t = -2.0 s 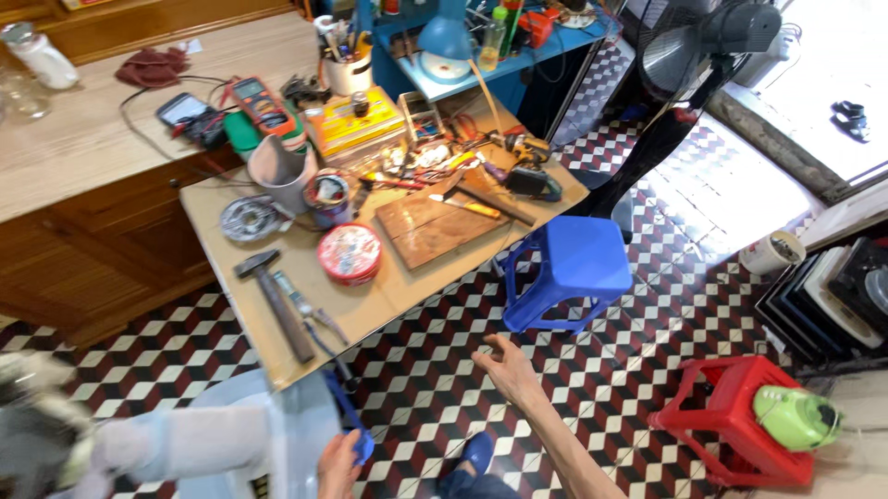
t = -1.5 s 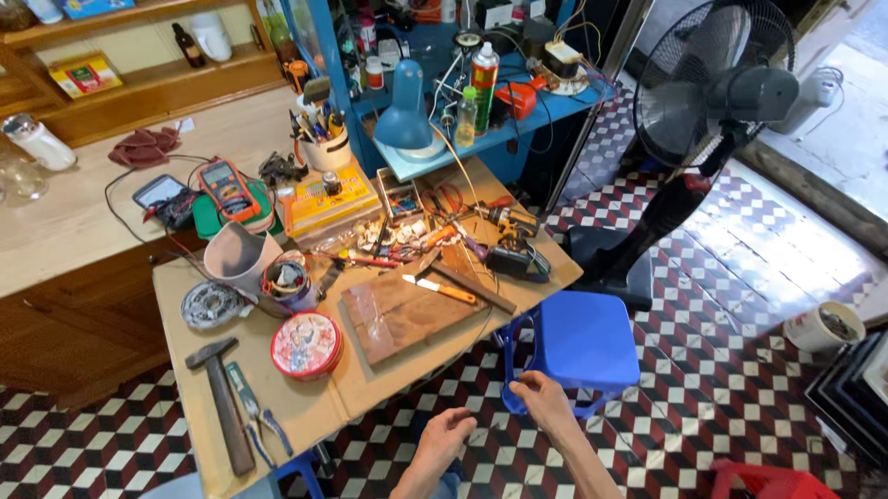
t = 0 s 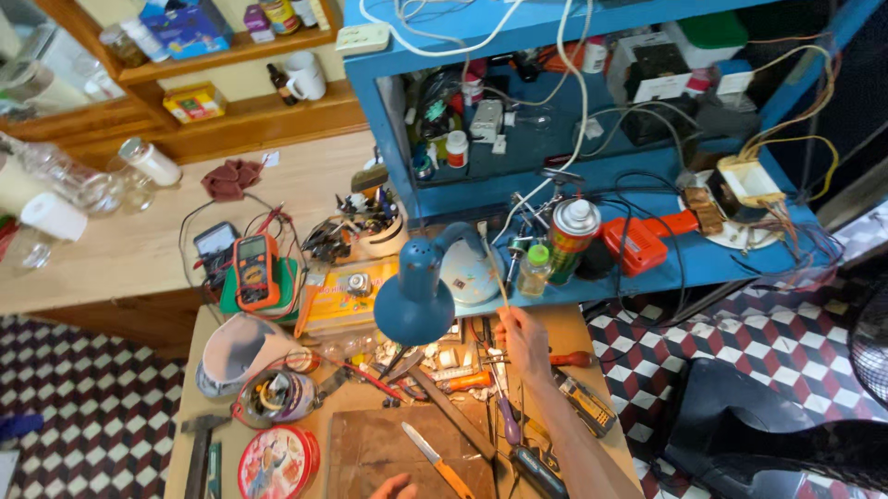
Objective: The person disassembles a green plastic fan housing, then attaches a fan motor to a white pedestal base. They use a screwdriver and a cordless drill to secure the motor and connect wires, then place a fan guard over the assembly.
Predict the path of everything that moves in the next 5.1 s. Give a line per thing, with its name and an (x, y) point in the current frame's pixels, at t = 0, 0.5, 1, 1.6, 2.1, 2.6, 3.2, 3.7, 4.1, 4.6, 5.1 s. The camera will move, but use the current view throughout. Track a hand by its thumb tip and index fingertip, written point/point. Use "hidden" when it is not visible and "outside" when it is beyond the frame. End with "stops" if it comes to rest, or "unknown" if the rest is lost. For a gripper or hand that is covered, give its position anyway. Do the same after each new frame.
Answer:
white pedestal fan with exposed motor: (187, 495) (187, 495) (187, 495) outside outside outside outside outside outside outside outside
beige power cord with plug: (497, 281) (477, 295) hidden hidden hidden hidden hidden hidden (486, 305) stops
left hand: (417, 460)/(412, 452) outside outside outside outside outside outside outside outside outside outside
right hand: (504, 311)/(499, 319) (460, 389)/(477, 363) outside outside outside outside outside outside outside outside outside

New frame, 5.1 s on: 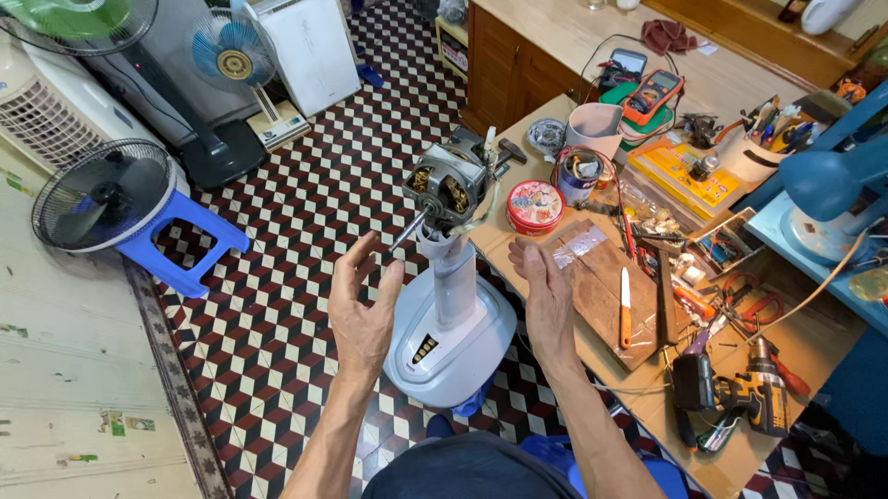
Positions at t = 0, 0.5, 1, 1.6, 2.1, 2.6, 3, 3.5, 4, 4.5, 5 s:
white pedestal fan with exposed motor: (450, 263) (447, 260) (473, 274) stops
beige power cord with plug: (826, 284) (826, 284) (826, 284) (826, 284) (869, 252) (851, 260) (841, 287) (836, 302) (849, 315) (843, 311) (843, 311)
left hand: (399, 267)/(372, 234) (375, 234)/(376, 220) (373, 284)/(372, 278) (751, 332)/(737, 318) (834, 266)/(835, 241) (860, 220)/(876, 189) outside outside outside (842, 201)/(874, 177) (859, 237)/(873, 211)
right hand: (534, 249)/(516, 243) (519, 270)/(501, 266) (525, 290)/(517, 289) (856, 331)/(840, 332) outside (887, 230)/(886, 236) outside (878, 229)/outside (869, 243)/(879, 255) outside (815, 350)/(820, 352)

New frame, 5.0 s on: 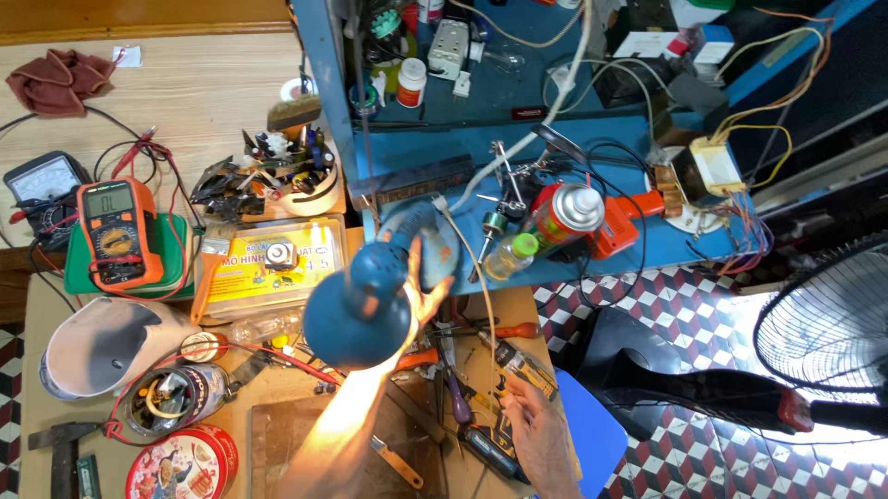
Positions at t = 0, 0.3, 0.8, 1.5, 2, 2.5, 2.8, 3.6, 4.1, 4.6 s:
left hand: (446, 265)/(432, 232) (448, 260)/(426, 227) outside outside unknown
right hand: (510, 401)/(513, 382) (506, 417)/(505, 397) outside outside outside outside outside outside outside outside

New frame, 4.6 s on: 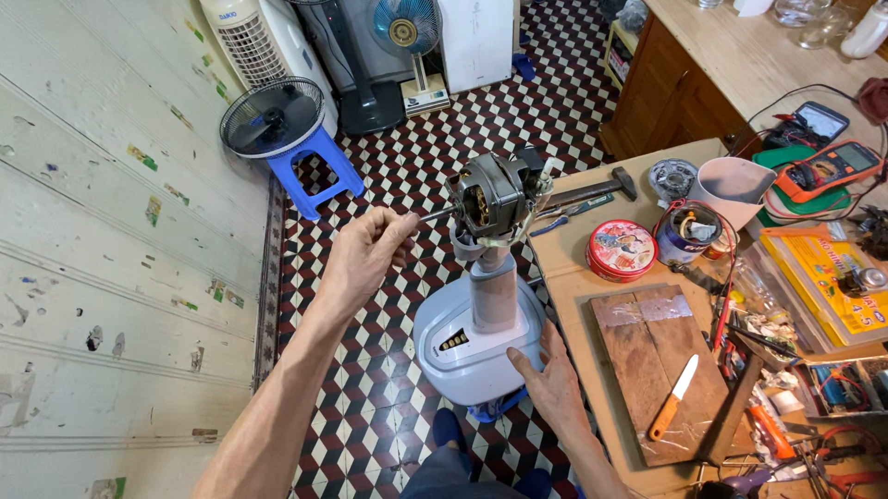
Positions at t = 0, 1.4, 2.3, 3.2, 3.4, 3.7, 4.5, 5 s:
left hand: (411, 218)/(411, 239) (404, 243)/(403, 225) (407, 248)/(407, 238) (411, 235)/(403, 255) (410, 243)/(409, 265) (402, 258)/(401, 282) (392, 267)/(392, 263) (391, 264)/(415, 310)
right hand: (511, 352)/(551, 324) (446, 259)/(476, 226) (451, 258)/(486, 228) (451, 256)/(490, 227) (452, 255)/(498, 224) (450, 257)/(503, 220) (450, 263)/(504, 215) (448, 262)/(506, 213)

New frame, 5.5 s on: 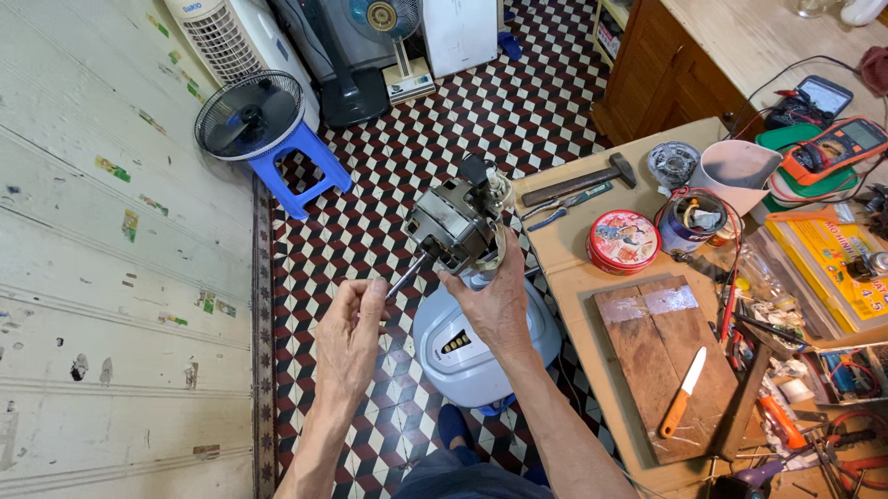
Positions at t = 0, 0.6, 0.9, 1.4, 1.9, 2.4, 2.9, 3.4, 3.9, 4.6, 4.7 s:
white pedestal fan with exposed motor: (469, 270) (476, 274) (472, 273) (490, 285) (511, 308) (510, 307) (534, 308) (580, 263) (610, 261) (619, 255) (623, 255)
left hand: (378, 286)/(387, 298) (398, 293)/(410, 296) (406, 294)/(404, 289) (465, 289)/(485, 311) (492, 273)/(508, 283) (485, 289)/(501, 294) (494, 271)/(514, 273) (585, 228)/(591, 237) (622, 210)/(627, 225) (646, 216)/(646, 231) (649, 218)/(647, 232)
right hand: (438, 278)/(498, 222) (448, 274)/(512, 220) (451, 268)/(515, 217) (458, 275)/(528, 222) (418, 287)/(442, 302) (504, 374)/(516, 368) outside outside/(655, 497) (703, 450)/(682, 445) (656, 459)/(656, 471) (664, 456)/(661, 466)

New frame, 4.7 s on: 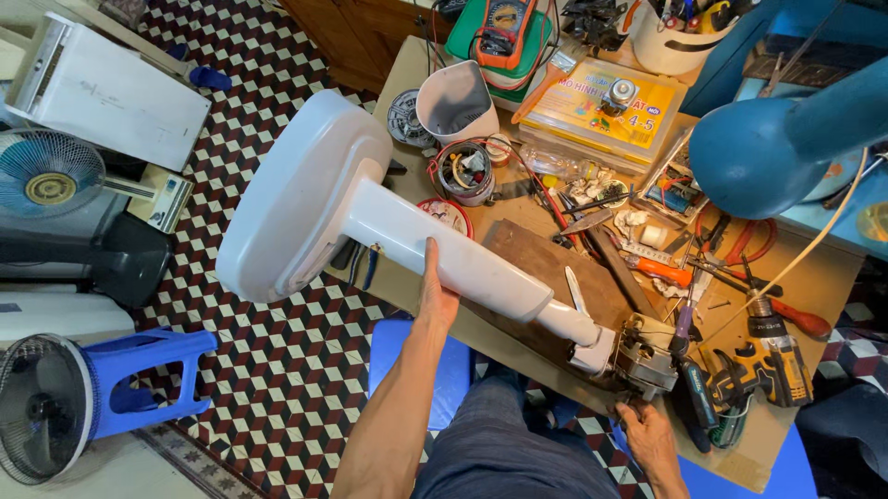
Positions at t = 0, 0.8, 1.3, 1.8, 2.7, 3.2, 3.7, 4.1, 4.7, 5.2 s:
white pedestal fan with exposed motor: (447, 261) (450, 280) (451, 282) (453, 274) stops
left hand: (428, 245)/(443, 239) (617, 336)/(614, 320) (625, 325)/(625, 322) (621, 325)/(619, 323) (624, 326)/(625, 316) (625, 322)/(621, 314) (625, 312)/(624, 309) (653, 314)/(641, 317) (626, 295)/(630, 292) (638, 310)/(641, 306)
right hand: (620, 404)/(625, 405) (627, 414)/(629, 418) (628, 414)/(626, 423) (689, 361)/(684, 369) (666, 339)/(656, 342) (657, 332)/(647, 332) (662, 334)/(651, 337) (681, 321)/(671, 332) (688, 324)/(688, 320) (684, 336)/(683, 321)

